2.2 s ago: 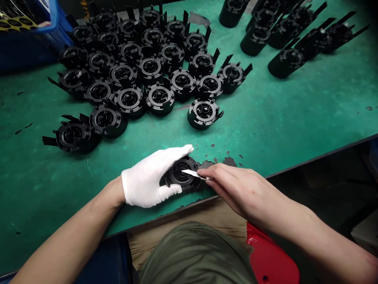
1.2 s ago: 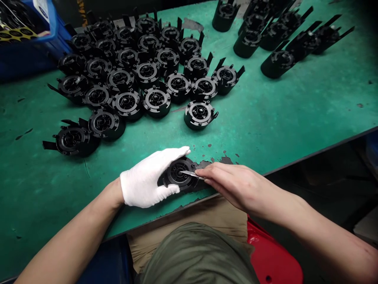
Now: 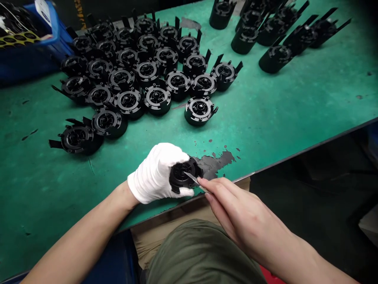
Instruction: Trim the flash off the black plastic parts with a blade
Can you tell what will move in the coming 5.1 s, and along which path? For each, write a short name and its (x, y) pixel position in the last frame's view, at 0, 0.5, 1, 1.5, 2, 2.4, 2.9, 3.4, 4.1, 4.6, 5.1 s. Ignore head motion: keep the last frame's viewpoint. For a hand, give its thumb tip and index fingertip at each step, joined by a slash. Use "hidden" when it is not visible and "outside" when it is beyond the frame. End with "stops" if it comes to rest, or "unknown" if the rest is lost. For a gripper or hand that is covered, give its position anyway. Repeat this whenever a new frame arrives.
round black plastic part: (184, 174) (185, 172) (184, 173) (184, 171) (185, 169) (185, 169) (179, 165) (183, 169) stops
metal trimming knife: (202, 185) (191, 191) (202, 184) (200, 187) (205, 167) (202, 165) (210, 162) (222, 153) (214, 164) (210, 166) (211, 167)
left hand: (196, 195)/(189, 159) (198, 196)/(187, 163) (197, 197)/(188, 159) (198, 196)/(187, 159) (189, 193)/(192, 146) (189, 192)/(192, 147) (181, 172)/(185, 137) (191, 198)/(184, 144) (189, 190)/(187, 145) (194, 193)/(190, 155) (191, 192)/(190, 150)
right hand: (211, 196)/(198, 181) (207, 199)/(191, 186) (211, 196)/(199, 182) (212, 196)/(199, 182) (224, 171)/(205, 165) (221, 169)/(201, 164) (218, 170)/(208, 158) (224, 162)/(216, 149) (218, 171)/(210, 159) (213, 173)/(207, 166) (214, 175)/(208, 167)

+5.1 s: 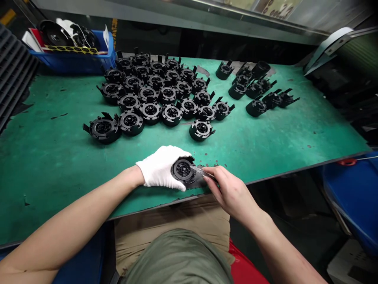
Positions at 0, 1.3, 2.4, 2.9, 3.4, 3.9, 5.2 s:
metal trimming knife: (205, 173) (206, 166) (200, 162) (198, 162) (203, 162) (201, 171) (201, 171)
right hand: (207, 179)/(203, 173) (208, 169)/(204, 166) (203, 162)/(199, 163) (202, 157)/(200, 163) (207, 165)/(202, 163) (206, 176)/(199, 167) (207, 174)/(198, 166)

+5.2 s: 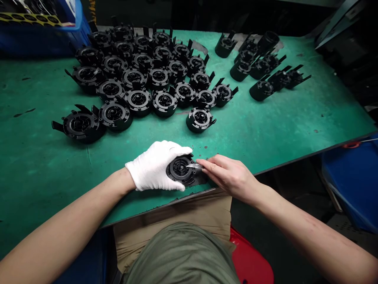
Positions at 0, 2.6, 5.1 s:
round black plastic part: (181, 169) (182, 162) (175, 173)
left hand: (181, 189)/(189, 151) (183, 175)/(179, 155) (175, 176)/(186, 157)
right hand: (207, 169)/(197, 161) (208, 176)/(202, 168) (197, 175)/(196, 165)

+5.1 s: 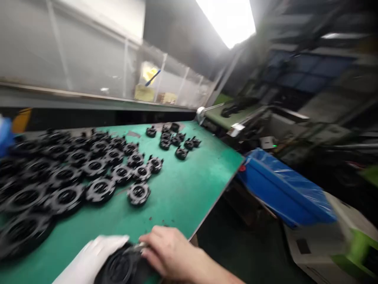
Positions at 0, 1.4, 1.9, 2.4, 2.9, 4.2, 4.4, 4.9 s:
round black plastic part: (120, 268) (124, 260) stops
metal trimming knife: (142, 247) (139, 242) (139, 242) (138, 242) (137, 240) (138, 241) stops
left hand: (121, 274)/(133, 235) outside/(129, 249) outside/(131, 246) outside/(130, 248) outside/(132, 246) outside/(134, 245) outside/(133, 246) outside/(135, 239)
right hand: (146, 256)/(144, 242) (142, 247)/(140, 238) (143, 246)/(139, 238) (142, 247)/(138, 238) (142, 243)/(141, 236) (146, 241)/(141, 236) (146, 239)/(142, 237) (144, 247)/(141, 238)

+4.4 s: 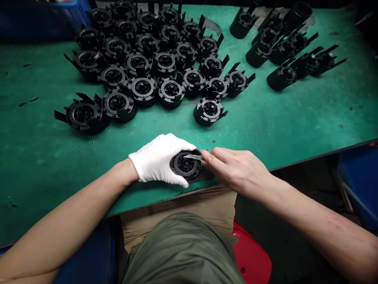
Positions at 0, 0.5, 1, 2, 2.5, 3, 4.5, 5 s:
metal trimming knife: (200, 158) (201, 159) (201, 160) (202, 158) (208, 152) (204, 148) (204, 159) (203, 158)
left hand: (192, 188)/(195, 159) (191, 189)/(196, 154) (191, 188)/(195, 154) (190, 188)/(195, 152) (183, 175)/(194, 143) (183, 175)/(194, 148) (186, 183)/(194, 145) (189, 183)/(195, 146)
right hand: (209, 160)/(204, 156) (206, 164)/(204, 157) (206, 164)/(204, 158) (205, 161)/(205, 157) (215, 154)/(211, 148) (212, 145)/(204, 143) (210, 160)/(207, 156) (208, 158)/(206, 156)

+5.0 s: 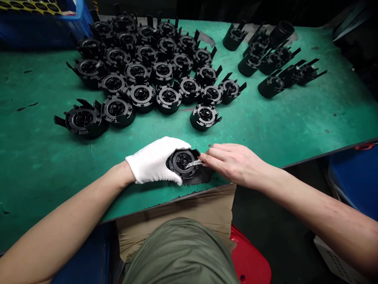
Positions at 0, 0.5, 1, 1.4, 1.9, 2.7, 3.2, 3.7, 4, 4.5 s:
metal trimming knife: (200, 162) (200, 165) (200, 171) (215, 172) (209, 166) (208, 166) (208, 165) stops
left hand: (186, 187)/(191, 150) (186, 186)/(193, 155) (182, 186)/(192, 150) (188, 188)/(172, 167) (189, 190)/(187, 159) (190, 185)/(182, 162) stops
right hand: (204, 162)/(202, 160) (212, 165)/(202, 162) (210, 176)/(204, 170) (216, 180)/(210, 169) (212, 174)/(210, 162) (211, 174)/(208, 162) (212, 173)/(208, 161) (212, 172)/(207, 162) (214, 170)/(210, 163) (216, 168)/(209, 162)

